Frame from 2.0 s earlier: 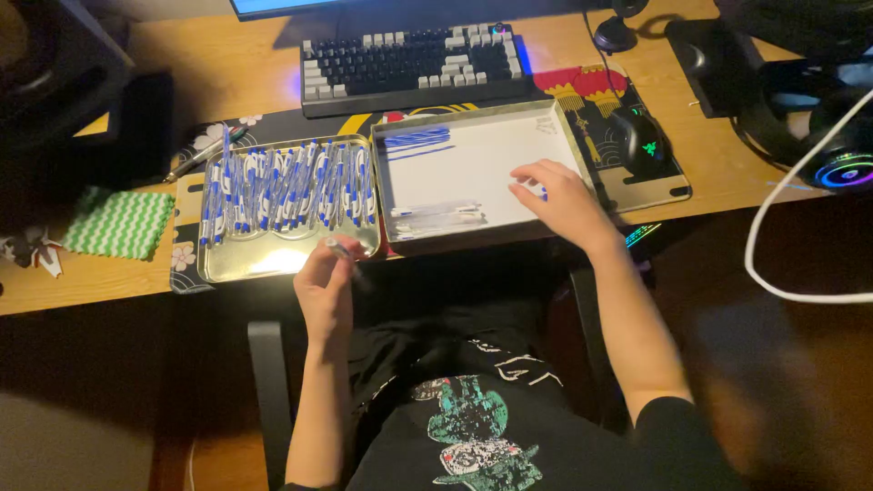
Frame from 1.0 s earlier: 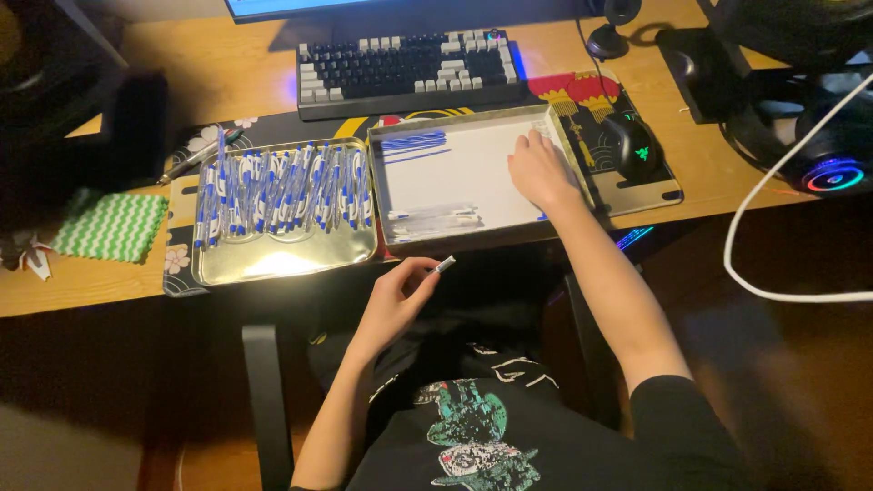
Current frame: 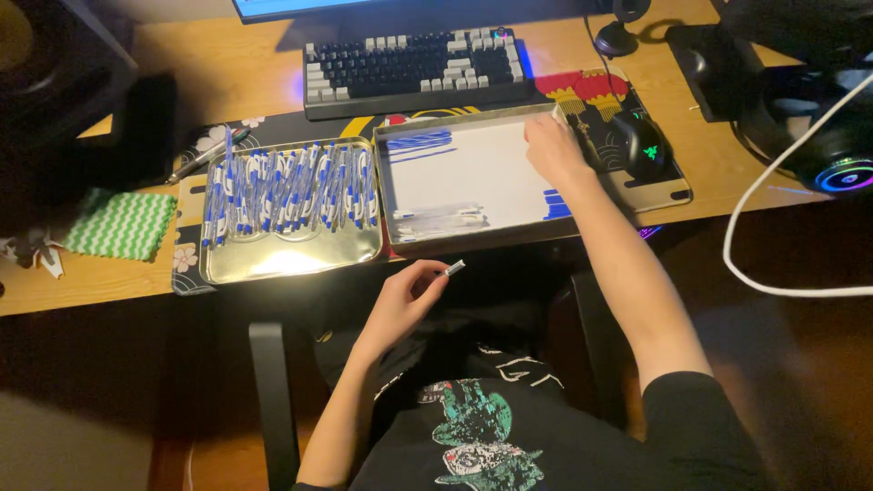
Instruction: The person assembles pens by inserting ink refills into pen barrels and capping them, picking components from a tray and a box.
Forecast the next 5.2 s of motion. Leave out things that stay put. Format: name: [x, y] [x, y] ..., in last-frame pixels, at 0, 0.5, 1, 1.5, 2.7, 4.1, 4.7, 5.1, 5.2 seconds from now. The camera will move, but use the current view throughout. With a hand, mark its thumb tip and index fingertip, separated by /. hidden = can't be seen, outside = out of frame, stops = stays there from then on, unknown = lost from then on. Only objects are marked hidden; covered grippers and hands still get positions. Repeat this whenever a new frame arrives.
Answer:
thin blue ink refill: [423, 154] [423, 154] [423, 154] [423, 154] [423, 154] [464, 181] [540, 133] [544, 109] [532, 116]
left hand: [446, 281]/[448, 269] [455, 293]/[450, 275] [452, 289]/[450, 273] [447, 290]/[447, 271] [448, 287]/[446, 273] [457, 292]/[459, 275] [462, 292]/[462, 281] [457, 289]/[457, 280] [455, 289]/[460, 272]
right hand: [533, 141]/[531, 142] [510, 191]/[504, 186] [467, 270]/[463, 257] [468, 272]/[468, 264] [514, 166]/[508, 164] [484, 188]/[486, 180] [547, 141]/[555, 146] [544, 115]/[535, 126] [533, 122]/[520, 133]

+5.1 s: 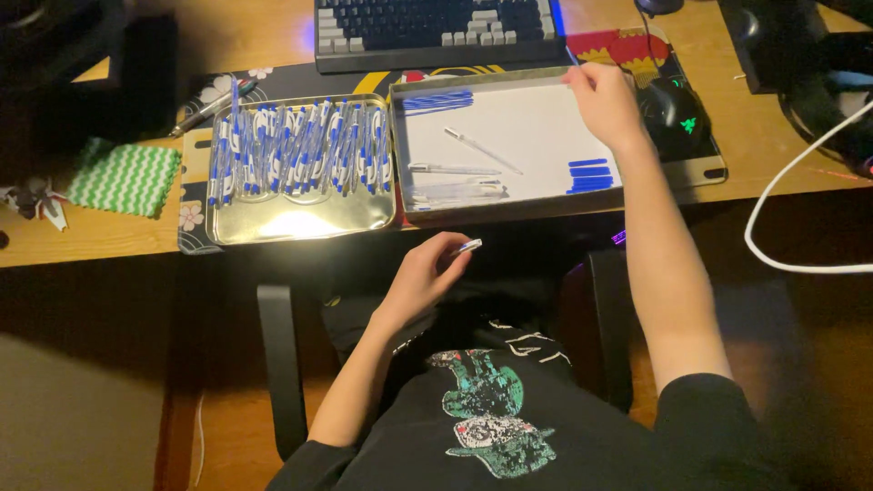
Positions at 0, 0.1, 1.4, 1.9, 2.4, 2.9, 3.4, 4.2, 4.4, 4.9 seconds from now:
clear pen barrel with white clip: [465, 248] [462, 248] [441, 253] [438, 245] [443, 248] [444, 248] [442, 254] stops
thin blue ink refill: [576, 63] [562, 70] [491, 229] hidden hidden hidden hidden hidden hidden hidden
blue pen cap: hidden hidden hidden hidden hidden [570, 161] [485, 236] [472, 244] [471, 242] [464, 244]
left hand: [467, 257]/[468, 247] [466, 256]/[472, 239] [463, 252]/[465, 240] [452, 246]/[442, 214] [458, 252]/[454, 219] [458, 252]/[459, 226] [463, 252]/[467, 239] stops
right hand: [573, 71]/[562, 84] [561, 78]/[545, 91] [529, 202]/[532, 195] [535, 171]/[528, 165] [577, 169]/[576, 158] [570, 166]/[575, 156] [496, 232]/[499, 217] [480, 247]/[479, 237] [482, 239]/[481, 234] [465, 245]/[467, 234]

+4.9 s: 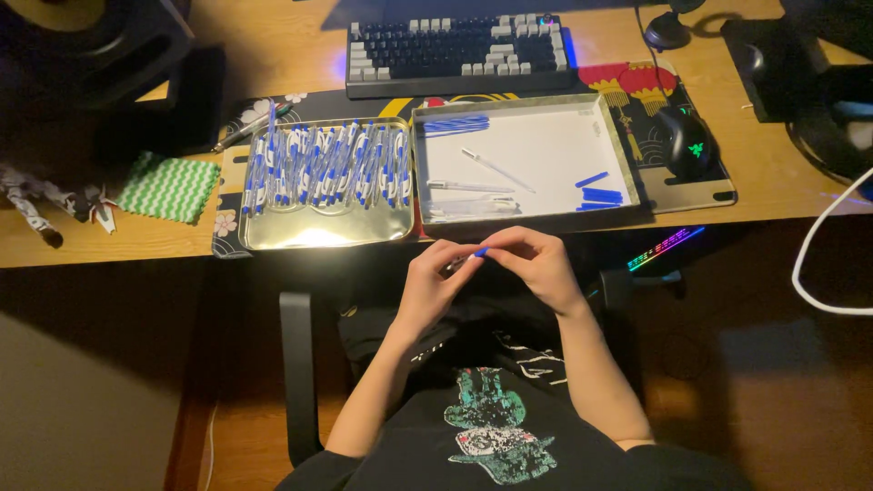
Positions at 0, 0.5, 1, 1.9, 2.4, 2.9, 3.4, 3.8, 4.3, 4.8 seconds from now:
clear pen barrel with white clip: [457, 263] [454, 266] [451, 272] [475, 269] [467, 256] [467, 268] [335, 176] hidden hidden hidden
blue pen cap: [482, 252] [497, 262] hidden hidden hidden hidden hidden hidden hidden hidden
left hand: [480, 262]/[483, 247] [481, 267]/[496, 256] [487, 274]/[495, 266] [489, 269]/[490, 264] [478, 263]/[480, 249] [485, 269]/[486, 246] [352, 193]/[344, 181] [312, 150]/[299, 142] [274, 165]/[267, 167] [275, 188]/[261, 177]
right hand: [482, 254]/[484, 243] [477, 302]/[497, 203] [474, 319]/[493, 213] [488, 296]/[477, 220] [532, 263]/[510, 204] [501, 276]/[493, 201] [523, 229]/[531, 195] [522, 229]/[524, 199] [519, 229]/[517, 207] [528, 220]/[520, 206]

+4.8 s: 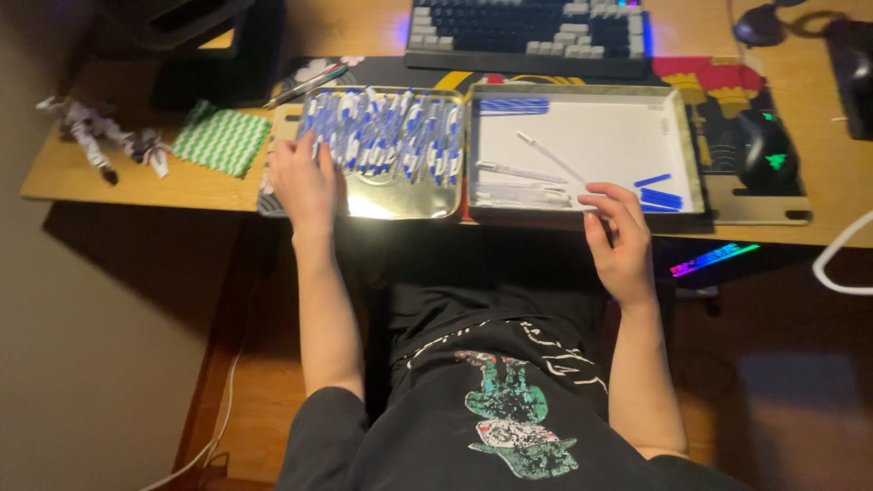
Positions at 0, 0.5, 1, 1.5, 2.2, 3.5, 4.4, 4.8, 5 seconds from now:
clear pen barrel with white clip: [551, 155] [543, 154] [491, 232] [478, 239] [481, 240] [485, 238] [511, 240] stops
left hand: [325, 151]/[313, 138] [454, 205]/[461, 191] [487, 225]/[495, 219] [477, 219]/[485, 237] [481, 220]/[487, 238] [502, 231]/[491, 247] [513, 250]/[516, 235] stops
right hand: [587, 214]/[581, 199] [565, 166]/[564, 165] [524, 236]/[516, 229] [604, 151]/[643, 135] [602, 146]/[648, 127] [609, 149]/[611, 153] [530, 239]/[518, 226] [536, 236]/[527, 225] [535, 235]/[528, 225]

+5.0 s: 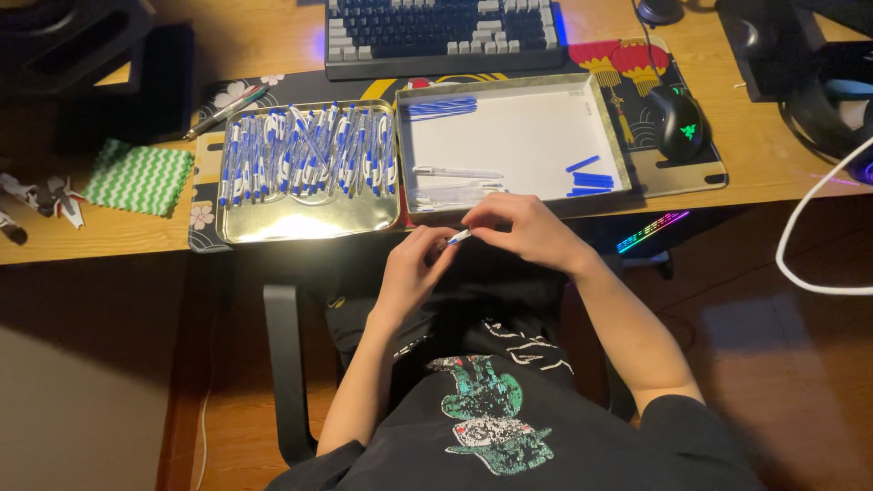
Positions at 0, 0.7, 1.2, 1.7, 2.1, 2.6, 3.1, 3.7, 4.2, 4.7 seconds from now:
clear pen barrel with white clip: [456, 239] [456, 238] [454, 239] [451, 236] [449, 237] [450, 235] [429, 247] [438, 248] [439, 247] [431, 246]
thin blue ink refill: hidden hidden hidden [474, 143] [506, 155] [514, 166] [522, 171] [500, 212] [485, 221] [461, 222]
right hand: [472, 232]/[463, 223] [455, 149]/[454, 114] [451, 138]/[462, 120] [494, 148]/[496, 146] [507, 156]/[512, 145] [520, 171]/[529, 177] [518, 162]/[510, 158] [490, 215]/[486, 204] [479, 222]/[476, 217] [538, 189]/[531, 181]

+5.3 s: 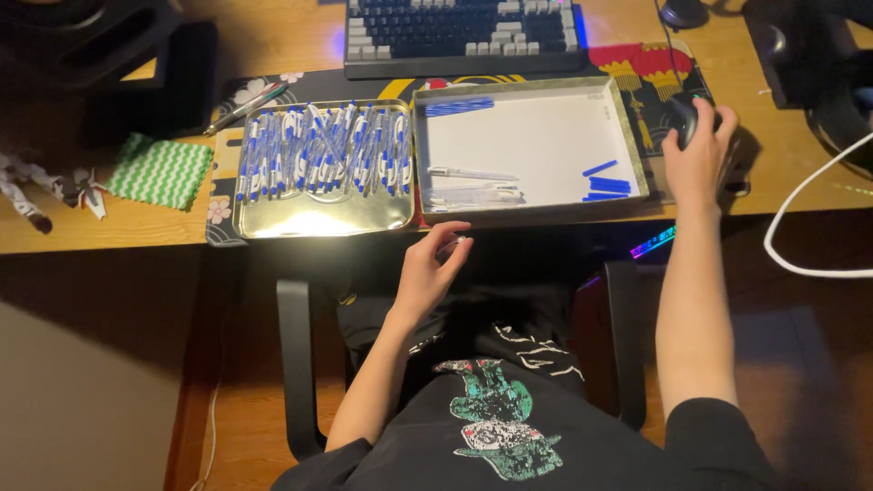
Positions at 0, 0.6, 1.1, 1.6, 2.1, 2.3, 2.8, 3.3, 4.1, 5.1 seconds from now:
blue pen cap: [600, 168] [600, 168] [600, 168] [594, 159] [556, 155] [519, 215] [498, 234] [493, 238] [491, 240] [549, 242]
black computer mouse with green logo: [683, 123] [674, 140] [680, 146] [686, 152] stops
left hand: [469, 243]/[469, 230] [462, 242]/[468, 225] [475, 249]/[479, 230] [477, 251]/[482, 235] [472, 251]/[475, 236] [473, 251]/[474, 235] [481, 246]/[481, 233] [476, 247]/[476, 237] [476, 248]/[476, 240] [505, 241]/[526, 242]
right hand: [673, 134]/[694, 103] [665, 148]/[682, 126] [630, 145]/[629, 146] [600, 163]/[606, 162] [549, 172]/[551, 150] [505, 219]/[509, 202] [483, 230]/[488, 220] [483, 231]/[485, 224] [475, 239]/[478, 234] [536, 242]/[532, 237]

